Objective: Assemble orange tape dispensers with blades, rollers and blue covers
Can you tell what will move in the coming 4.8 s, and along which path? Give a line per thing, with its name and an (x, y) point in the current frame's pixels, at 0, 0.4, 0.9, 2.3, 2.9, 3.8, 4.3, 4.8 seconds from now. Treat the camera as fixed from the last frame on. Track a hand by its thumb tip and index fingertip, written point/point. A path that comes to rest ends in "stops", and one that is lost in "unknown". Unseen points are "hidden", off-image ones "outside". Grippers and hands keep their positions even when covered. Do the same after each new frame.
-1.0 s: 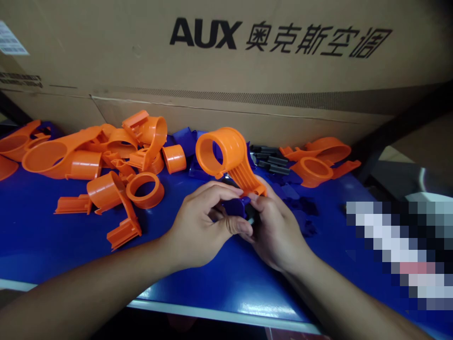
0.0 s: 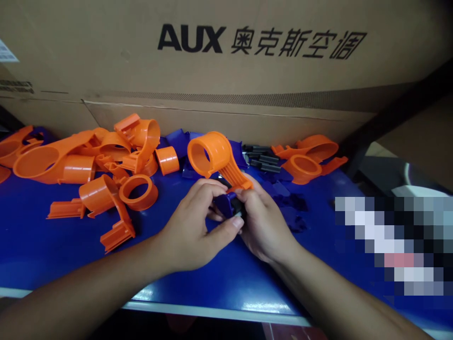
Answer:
orange tape dispenser body with blade and roller: (220, 161) (220, 161) (236, 155) (227, 158) (216, 164) (211, 170) stops
left hand: (235, 221)/(232, 199) (233, 220)/(230, 196) (226, 222)/(224, 206) (232, 214)/(239, 188) (226, 209)/(236, 207) (237, 221)/(233, 214) (233, 214)/(229, 211) (238, 218)/(234, 186)
right hand: (233, 189)/(229, 175) (234, 187)/(229, 172) (241, 180)/(240, 172) (237, 186)/(233, 166) (231, 194)/(225, 175) (231, 201)/(224, 182) (228, 197)/(223, 182) (241, 173)/(225, 190)

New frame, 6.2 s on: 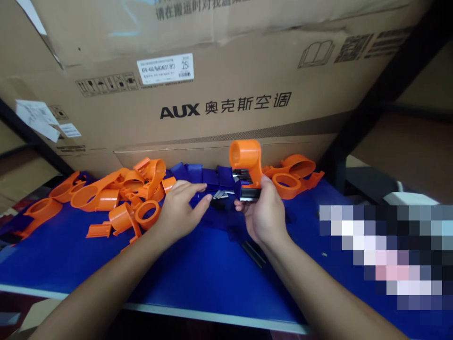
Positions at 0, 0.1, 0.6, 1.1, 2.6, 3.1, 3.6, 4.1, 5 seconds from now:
orange tape dispenser body with blade and roller: (249, 163) (254, 161) (252, 162) (235, 168) (263, 184) (253, 190) (229, 195) (227, 177) (215, 179)
small blue side cap: (238, 191) (239, 188) hidden hidden hidden hidden hidden (207, 212) (223, 204)
curved blue cover: (193, 174) (191, 173) (185, 169) (178, 164) (208, 192) (217, 198) (208, 189) (188, 181) (183, 179)
left hand: (210, 195)/(209, 188) (211, 187)/(211, 182) (220, 180)/(220, 171) (164, 161)/(163, 144) (198, 200)/(191, 186) (212, 213)/(208, 199) (215, 209)/(206, 181) (200, 186)/(203, 185) (186, 178)/(197, 183)
right hand: (258, 173)/(250, 176) (262, 172)/(254, 174) (257, 176)/(247, 174) (236, 181)/(235, 183) (237, 179)/(228, 184) (230, 187)/(217, 193) (213, 198)/(206, 208) (209, 212)/(209, 189) (219, 195)/(209, 197)

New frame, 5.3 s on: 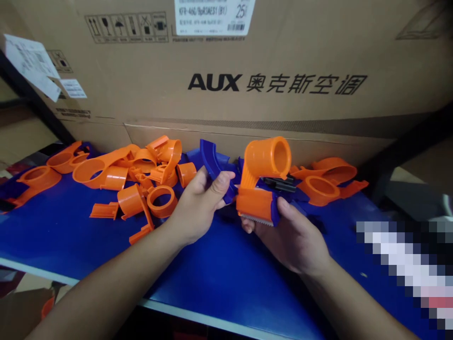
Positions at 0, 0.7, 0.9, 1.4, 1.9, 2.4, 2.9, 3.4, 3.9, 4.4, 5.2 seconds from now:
orange tape dispenser body with blade and roller: (261, 173) (248, 173) (245, 176) (240, 180) (237, 182) (236, 183) (258, 171) (248, 178) (245, 178) (243, 180) (270, 213)
small blue side cap: (275, 209) (244, 222) (240, 224) (240, 227) (242, 229) (242, 227) (264, 218) (258, 221) (257, 223) (254, 226) hidden
curved blue cover: (214, 167) (222, 170) (223, 171) (216, 169) (214, 170) (214, 170) (237, 174) hidden hidden hidden (251, 181)
left hand: (228, 168)/(229, 170) (243, 182)/(232, 167) (240, 180)/(230, 171) (228, 173)/(227, 192) (221, 169)/(227, 194) (223, 170)/(230, 195) (244, 211)/(254, 192) (240, 205)/(248, 207) (242, 211)/(250, 210) (240, 212)/(248, 213) (246, 194)/(238, 191)
right hand: (274, 194)/(249, 195) (242, 207)/(236, 199) (236, 210)/(232, 201) (232, 214)/(232, 207) (229, 216)/(234, 210) (230, 214)/(233, 208) (253, 202)/(252, 196) (242, 212)/(247, 202) (243, 211)/(250, 207) (244, 215)/(246, 208) (275, 189)/(247, 205)

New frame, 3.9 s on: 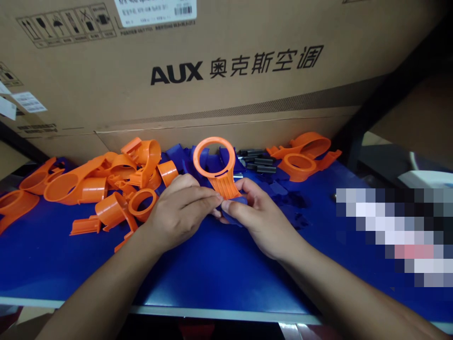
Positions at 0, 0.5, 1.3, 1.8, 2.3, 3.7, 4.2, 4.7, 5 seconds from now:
orange tape dispenser body with blade and roller: (217, 168) (214, 170) (238, 199) (229, 200) (233, 202) (210, 147) outside (14, 236) (15, 220)
small blue side cap: (234, 210) (229, 214) hidden hidden hidden (224, 206) hidden hidden hidden
curved blue cover: hidden hidden (221, 170) (219, 173) (222, 169) (192, 155) outside (33, 245) (37, 227)
left hand: (216, 201)/(223, 199) (215, 202)/(222, 202) (220, 184)/(215, 182) (225, 186)/(219, 189) (230, 193)/(226, 197) (217, 201)/(189, 146) outside (23, 266)/(0, 248) (19, 245)/(5, 231)
right hand: (218, 200)/(228, 195) (215, 204)/(223, 197) (247, 174)/(224, 194) (246, 170)/(231, 213) (250, 173)/(226, 204) (262, 184)/(215, 179) (227, 186)/(214, 176) (225, 188)/(215, 178) (222, 189)/(213, 180)

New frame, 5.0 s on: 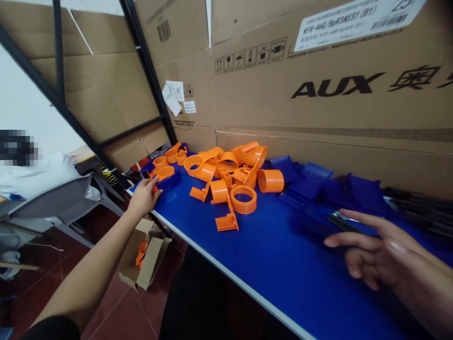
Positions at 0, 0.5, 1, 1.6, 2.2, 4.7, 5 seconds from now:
orange tape dispenser body with blade and roller: (163, 174) (164, 164) (166, 165) (166, 162) (178, 164) stops
curved blue cover: (168, 182) (168, 173) (170, 173) (171, 171) (174, 173) stops
orange tape dispenser body: (223, 199) (223, 199) (223, 199) (223, 199) (223, 199) outside outside
left hand: (161, 188)/(157, 177) (161, 180)/(159, 169) (163, 176)/(161, 169) (166, 171)/(159, 160) (236, 220)/(231, 199) unknown
right hand: (374, 227)/(342, 211) (371, 229)/(343, 213) (366, 230)/(341, 213) (373, 230)/(348, 213) (370, 233)/(355, 214) (442, 246)/outside (444, 246)/outside

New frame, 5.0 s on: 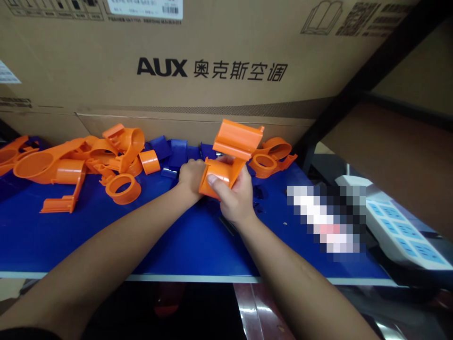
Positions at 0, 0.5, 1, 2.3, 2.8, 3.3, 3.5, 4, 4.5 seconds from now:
orange tape dispenser body: (229, 161) (230, 160) (226, 161) (196, 200) (191, 203) (189, 219) (192, 223) (189, 208) (183, 196)
silver metal blade: hidden hidden (193, 148) (167, 154) (171, 157) (167, 151) (170, 153) (165, 153) (151, 143)
left hand: (212, 171)/(209, 173) (208, 170)/(206, 175) (187, 147)/(192, 144) (165, 153)/(166, 159) (167, 157)/(168, 163) (166, 148)/(165, 158) (170, 149)/(167, 161) (163, 151)/(162, 158) (147, 141)/(149, 150)
right hand: (209, 174)/(218, 163) (208, 175)/(218, 163) (205, 175)/(214, 164) (186, 211)/(187, 201) (184, 216)/(189, 206) (184, 209)/(186, 199) (185, 205)/(185, 192) (167, 185)/(177, 165) (159, 209)/(170, 166)

